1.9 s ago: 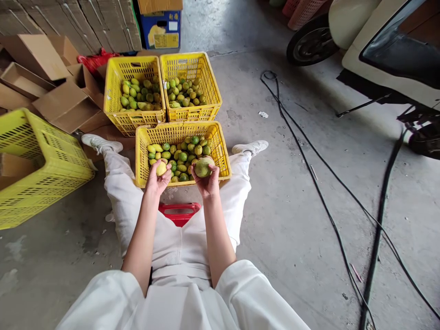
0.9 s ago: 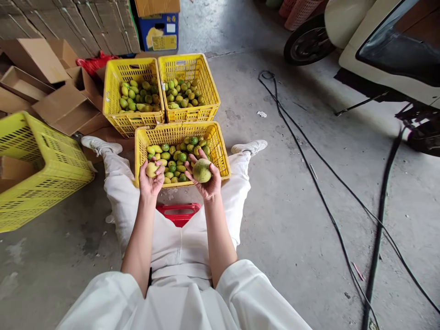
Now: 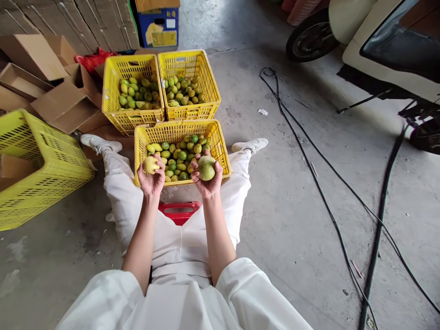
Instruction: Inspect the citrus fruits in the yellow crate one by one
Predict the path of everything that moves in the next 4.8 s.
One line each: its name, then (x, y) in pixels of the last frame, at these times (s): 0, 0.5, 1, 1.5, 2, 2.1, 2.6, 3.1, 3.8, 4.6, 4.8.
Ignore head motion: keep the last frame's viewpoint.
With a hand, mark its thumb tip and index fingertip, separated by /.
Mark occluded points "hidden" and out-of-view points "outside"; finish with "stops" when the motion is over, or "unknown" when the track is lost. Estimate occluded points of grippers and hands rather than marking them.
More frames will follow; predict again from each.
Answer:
small yellow lemon: (151, 165) (157, 171) (158, 173) (162, 173) (164, 161) (160, 163) (162, 169) (160, 169) (160, 164) (165, 170) (157, 172)
large green lemon: (206, 168) (197, 162) (200, 167) (210, 167) (202, 158) (206, 156) (213, 167) (218, 167) (208, 161) (214, 164) (215, 166)
left hand: (143, 158)/(148, 156) (153, 156)/(157, 164) (158, 159)/(157, 164) (159, 166)/(159, 148) (157, 156)/(161, 151) (154, 155)/(158, 154) (158, 160)/(160, 146) (155, 159)/(158, 153) (155, 156)/(159, 153) (159, 160)/(163, 154) (152, 159)/(154, 154)
right hand: (211, 160)/(207, 153) (207, 157)/(200, 151) (204, 157)/(204, 155) (221, 157)/(212, 153) (213, 160)/(211, 153) (215, 160)/(212, 152) (225, 162)/(220, 155) (226, 158)/(221, 150) (220, 157)/(217, 149) (226, 157)/(218, 150) (224, 157)/(219, 155)

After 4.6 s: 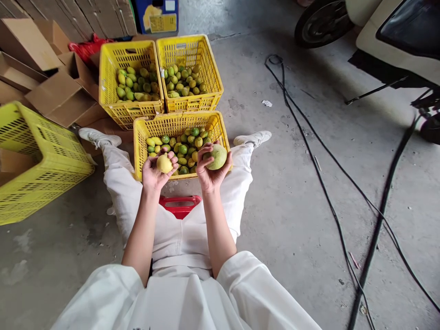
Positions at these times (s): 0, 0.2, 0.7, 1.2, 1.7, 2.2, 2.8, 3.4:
small yellow lemon: (164, 164) (157, 166) (162, 160) (162, 172) (162, 179) (161, 179) (161, 180) (178, 126)
large green lemon: (216, 157) (216, 160) (208, 151) (191, 175) (193, 176) (182, 163) hidden hidden
left hand: (159, 153)/(163, 147) (151, 152)/(154, 147) (156, 151)/(159, 146) (162, 166)/(163, 164) (161, 173)/(163, 170) (161, 175)/(162, 170) (161, 175)/(163, 169) (174, 120)/(177, 120)
right hand: (228, 149)/(220, 143) (226, 150)/(221, 148) (210, 152)/(212, 141) (197, 166)/(193, 167) (196, 170)/(196, 169) (183, 156)/(183, 155) (184, 119)/(182, 126) (195, 169)/(199, 175)

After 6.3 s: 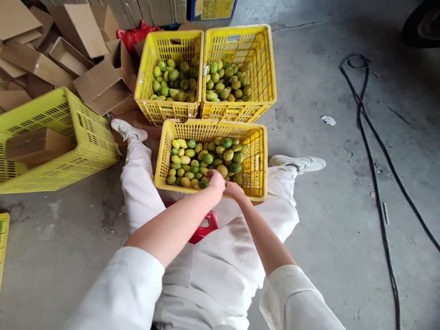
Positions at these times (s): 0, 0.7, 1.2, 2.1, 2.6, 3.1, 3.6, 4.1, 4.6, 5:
large yellow lemon: hidden hidden hidden hidden (222, 169) (226, 171) (224, 182) (227, 183) (227, 186) (225, 181)
pale yellow lemon: hidden hidden (196, 165) (213, 170) (210, 178) hidden hidden hidden hidden hidden
left hand: (218, 180)/(216, 173) (175, 165)/(182, 157) (177, 171)/(181, 164) (194, 169)/(193, 173) (195, 175)/(193, 177) (191, 173)/(189, 172) (187, 175)/(189, 171) (195, 170)/(188, 165) (187, 166)/(184, 162) (186, 167)/(186, 161)
right hand: (218, 184)/(221, 180) (216, 174)/(217, 166) (202, 171)/(194, 165) (208, 172)/(211, 166) (217, 174)/(218, 164) (235, 172)/(227, 162) (234, 177)/(224, 172) (234, 173)/(229, 171) (238, 182)/(234, 173) (240, 179)/(232, 172)

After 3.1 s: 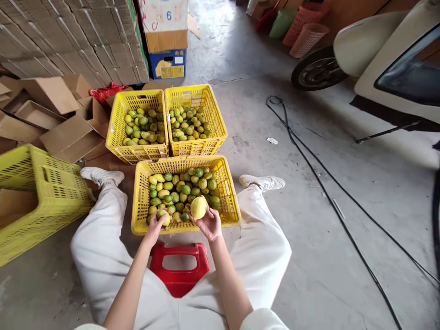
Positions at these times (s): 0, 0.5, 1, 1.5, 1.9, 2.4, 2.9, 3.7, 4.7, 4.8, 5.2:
yellow-green lemon: (164, 217) (165, 227) (162, 224) (157, 218) (160, 219) (159, 225) (157, 229) (163, 229) (161, 230) (159, 231) (161, 227)
large yellow lemon: (199, 207) (196, 221) (198, 223) (198, 227) (195, 222) (195, 225) (197, 227) (195, 227) (203, 225) (205, 229) (195, 223)
left hand: (167, 214)/(167, 211) (160, 222)/(163, 215) (164, 219)/(159, 212) (159, 213)/(157, 207) (158, 215)/(158, 206) (158, 216)/(158, 211) (160, 219)/(159, 216) (167, 220)/(166, 214) (161, 219)/(161, 215) (162, 220)/(161, 219) (157, 217)/(161, 216)
right hand: (206, 207)/(199, 197) (204, 215)/(196, 210) (202, 212)/(198, 209) (206, 222)/(202, 212) (207, 219)/(200, 211) (198, 219)/(196, 212) (202, 224)/(198, 212) (202, 218)/(192, 211) (212, 223)/(203, 208) (210, 221)/(202, 210) (203, 218)/(197, 208)

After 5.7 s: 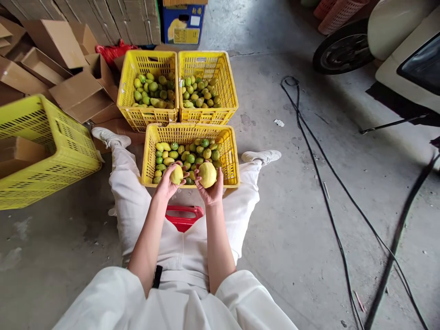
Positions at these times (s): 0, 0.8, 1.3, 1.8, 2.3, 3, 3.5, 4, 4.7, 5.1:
yellow-green lemon: (176, 174) (179, 167) (176, 165) (174, 171) (169, 167) (172, 166) (173, 170) (169, 165) (171, 163) (172, 170)
large yellow lemon: (207, 174) (207, 168) (211, 168) (214, 174) (208, 169) (210, 175) (206, 174) (200, 169) (206, 165) (201, 173)
left hand: (177, 164)/(179, 164) (175, 162)/(179, 158) (171, 163)/(176, 153) (177, 163)/(177, 163) (171, 161)/(172, 154) (165, 161)/(174, 153) (176, 164)/(176, 159) (163, 160)/(169, 153) (167, 159)/(170, 152) (169, 160)/(175, 162)
right hand: (216, 166)/(207, 161) (217, 168)/(212, 157) (219, 169)/(212, 156) (225, 167)/(218, 160) (217, 165)/(208, 156) (219, 168)/(209, 162) (211, 168)/(204, 162) (210, 165)/(204, 158) (214, 165)/(210, 156) (206, 167)/(200, 162)

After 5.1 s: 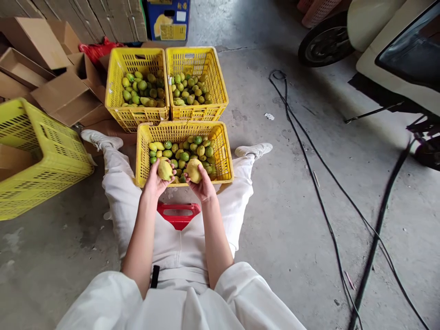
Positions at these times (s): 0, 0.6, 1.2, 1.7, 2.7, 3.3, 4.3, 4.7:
yellow-green lemon: (165, 170) (163, 170) (171, 169) (163, 168) (165, 161) (167, 165) (172, 169) (173, 167)
large yellow lemon: (195, 171) (201, 168) (210, 162) (196, 165) (211, 166) (198, 162) (201, 169) (202, 163)
left hand: (162, 160)/(168, 161) (162, 160)/(166, 161) (169, 159)/(174, 156) (159, 157)/(168, 155) (157, 157)/(165, 152) (156, 157)/(165, 151) (174, 160)/(177, 159) (168, 164)/(171, 152)
right hand: (199, 164)/(193, 160) (206, 162)/(198, 158) (217, 159)/(208, 152) (206, 160)/(199, 153) (221, 165)/(210, 149) (211, 164)/(205, 151) (208, 160)/(200, 153) (211, 166)/(208, 151)

